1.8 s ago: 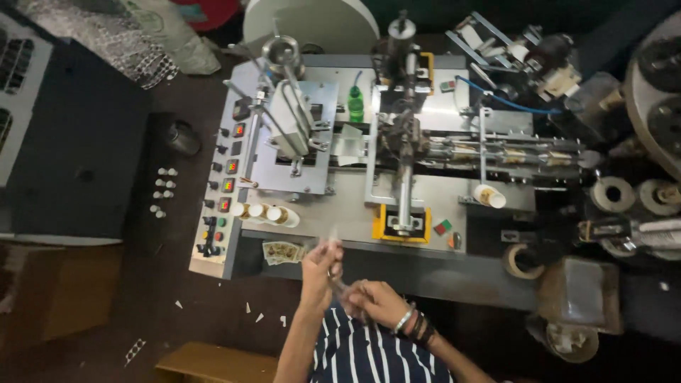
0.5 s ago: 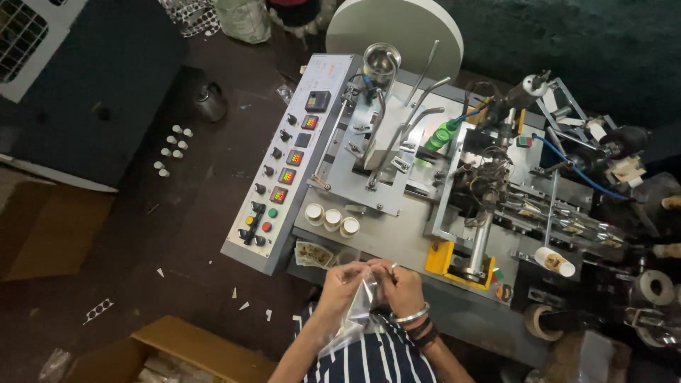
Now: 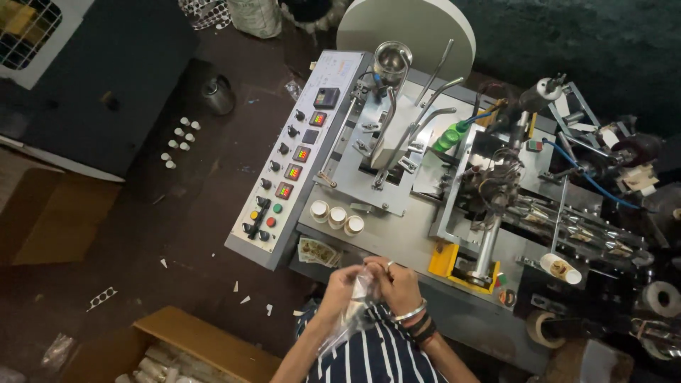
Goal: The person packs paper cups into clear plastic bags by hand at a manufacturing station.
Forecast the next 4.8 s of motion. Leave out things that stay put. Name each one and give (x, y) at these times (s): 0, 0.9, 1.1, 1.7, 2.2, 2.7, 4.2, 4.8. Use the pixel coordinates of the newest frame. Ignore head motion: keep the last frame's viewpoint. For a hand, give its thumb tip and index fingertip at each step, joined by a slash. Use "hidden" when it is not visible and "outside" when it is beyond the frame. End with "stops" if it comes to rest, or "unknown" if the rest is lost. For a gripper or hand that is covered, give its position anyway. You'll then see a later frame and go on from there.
clear plastic bag: (353, 309) (354, 301) (351, 304) (345, 290) (349, 274) (346, 259) (357, 274) (358, 282)
stack of paper cups: (354, 224) (354, 224) (354, 224) (354, 224) (363, 240) (330, 310) hidden hidden
left hand: (371, 278)/(374, 276) (354, 274)/(359, 279) (357, 274)/(356, 282) (345, 266)/(350, 271) (343, 244)/(349, 243) (349, 264)/(352, 258) (354, 271)/(355, 271) (346, 261)/(355, 274)
right hand: (374, 264)/(370, 258) (384, 261)/(373, 270) (377, 267)/(373, 279) (368, 263)/(364, 265) (366, 229)/(366, 227) (352, 263)/(344, 274) (366, 259)/(362, 255) (369, 258)/(368, 260)

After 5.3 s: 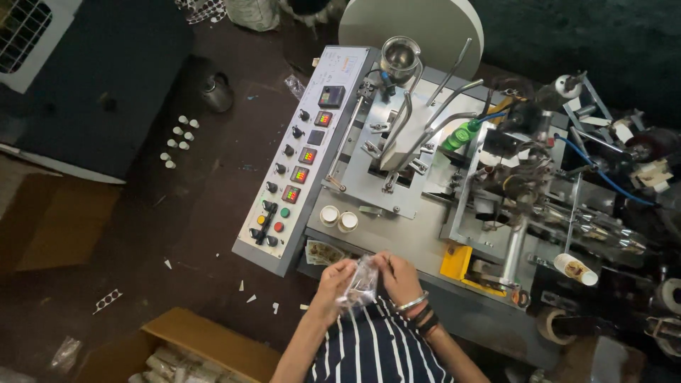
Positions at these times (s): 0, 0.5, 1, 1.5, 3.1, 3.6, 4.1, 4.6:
clear plastic bag: (360, 284) (343, 318) (356, 261) (320, 288) hidden hidden hidden hidden
stack of paper cups: (348, 221) (348, 221) (351, 223) (336, 273) hidden hidden hidden hidden
long stack of paper cups: hidden hidden hidden hidden outside outside (649, 341) (554, 336)
left hand: (352, 266)/(359, 267) (358, 286)/(350, 296) (345, 238)/(351, 235) (336, 267)/(347, 266) unknown
right hand: (378, 259)/(373, 262) (356, 290)/(358, 300) (365, 215)/(368, 213) (359, 257)/(356, 260) (551, 360)/(555, 357) outside unknown

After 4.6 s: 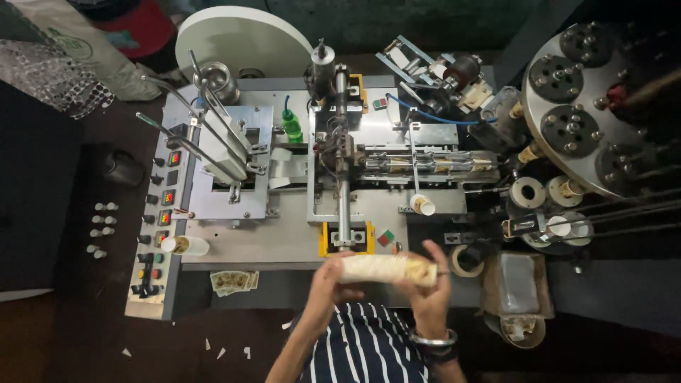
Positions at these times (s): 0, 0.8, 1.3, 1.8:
long stack of paper cups: (385, 269) (319, 261) (247, 257) (234, 238)
left hand: (335, 256)/(350, 251) (280, 271)/(305, 260) (210, 271)/(235, 260) (182, 291)/(199, 282)
right hand: (389, 284)/(407, 248) (300, 292)/(309, 263) (234, 276)/(247, 257) (222, 249)/(241, 233)

